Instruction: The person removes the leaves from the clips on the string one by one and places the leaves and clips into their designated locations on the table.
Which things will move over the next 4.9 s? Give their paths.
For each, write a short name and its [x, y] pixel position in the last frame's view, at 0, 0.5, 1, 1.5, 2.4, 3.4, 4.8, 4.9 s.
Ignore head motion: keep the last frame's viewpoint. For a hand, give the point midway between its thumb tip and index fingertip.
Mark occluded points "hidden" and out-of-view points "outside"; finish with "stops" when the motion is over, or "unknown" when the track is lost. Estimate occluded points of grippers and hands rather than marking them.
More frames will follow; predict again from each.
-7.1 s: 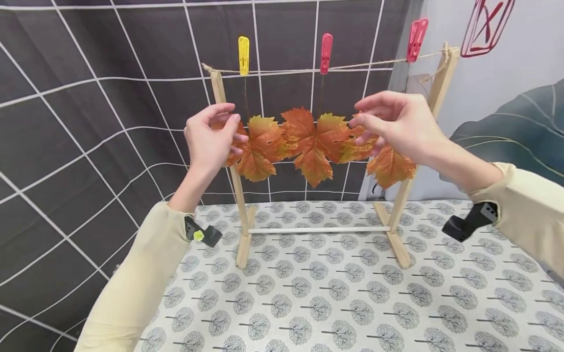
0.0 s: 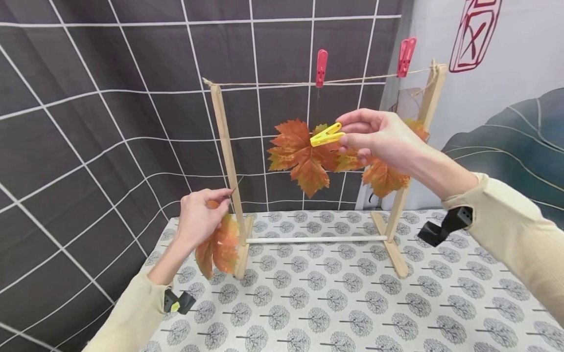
orange maple leaf: [219, 245] [213, 266] [211, 277] [210, 292] [214, 308] [221, 313] stops
yellow clothespin: [327, 136] [349, 163] [370, 186] [380, 212] [388, 241] [392, 267] [392, 284] [392, 283]
left hand: [231, 196] [233, 218] [234, 230] [236, 245] [244, 261] [251, 270] [260, 280] [260, 280]
right hand: [343, 130] [366, 159] [387, 186] [396, 212] [404, 242] [408, 268] [405, 285] [404, 286]

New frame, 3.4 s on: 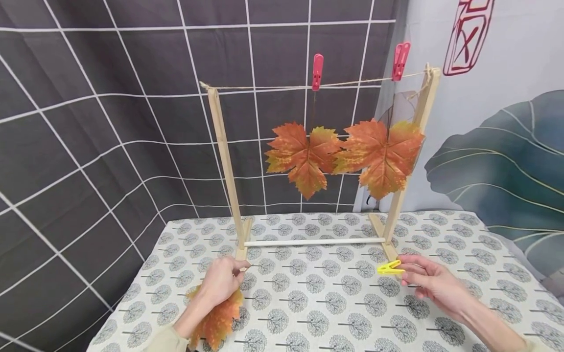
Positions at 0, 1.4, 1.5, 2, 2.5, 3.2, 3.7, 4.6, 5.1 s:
yellow clothespin: [390, 268] [391, 285] [390, 285] [389, 286] stops
left hand: [249, 273] [258, 283] [258, 284] [260, 289] [260, 291] [259, 281] [264, 243] [279, 160] [294, 137]
right hand: [406, 269] [403, 286] [402, 287] [402, 290] [401, 290] [406, 287] [408, 247] [386, 171] [375, 145]

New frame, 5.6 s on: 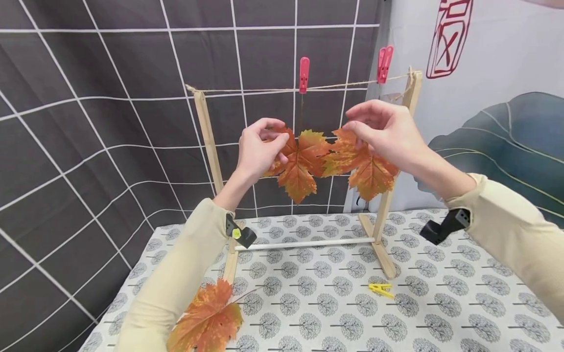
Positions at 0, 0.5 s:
right hand: [351, 121] [333, 89]

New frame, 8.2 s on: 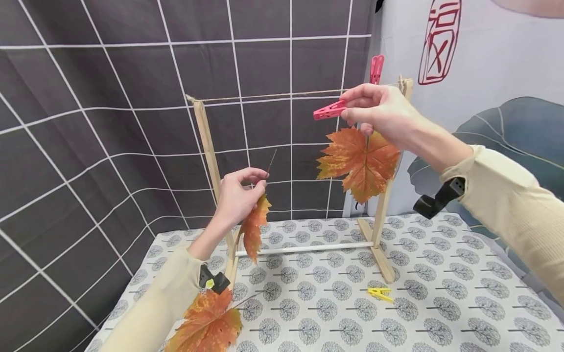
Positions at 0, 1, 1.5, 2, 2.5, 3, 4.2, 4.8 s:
orange maple leaf: [254, 226] [241, 248] [237, 262] [229, 273] [224, 282] [219, 287] [211, 300] [206, 306]
pink clothespin: [330, 110] [337, 138] [341, 154] [350, 168] [354, 184] [361, 192] [377, 223] [381, 237]
left hand: [268, 180] [255, 201] [251, 213] [245, 223] [241, 232] [238, 238] [234, 254] [231, 260]
right hand: [346, 107] [351, 136] [356, 151] [364, 168] [368, 184] [376, 193] [391, 226] [395, 241]

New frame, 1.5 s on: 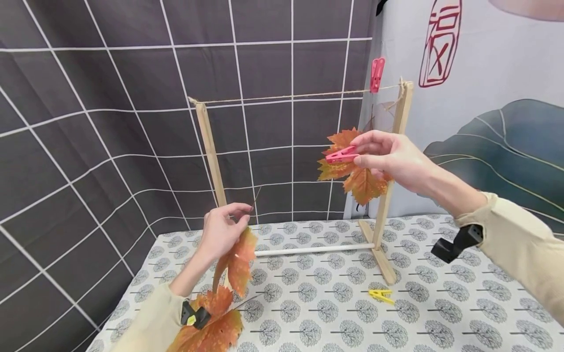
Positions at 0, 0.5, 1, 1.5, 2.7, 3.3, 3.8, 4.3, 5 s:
orange maple leaf: [238, 263] [230, 274] [225, 283] [220, 288] [212, 301] [207, 307] [204, 313] [203, 317] [202, 322]
pink clothespin: [342, 155] [351, 169] [355, 186] [362, 194] [378, 224] [382, 239] [386, 251] [387, 263] [386, 279]
left hand: [252, 215] [246, 224] [242, 233] [239, 239] [235, 255] [232, 261] [229, 269] [228, 276] [228, 285]
right hand: [357, 153] [364, 169] [368, 185] [377, 195] [392, 227] [396, 243] [401, 255] [401, 267] [400, 282]

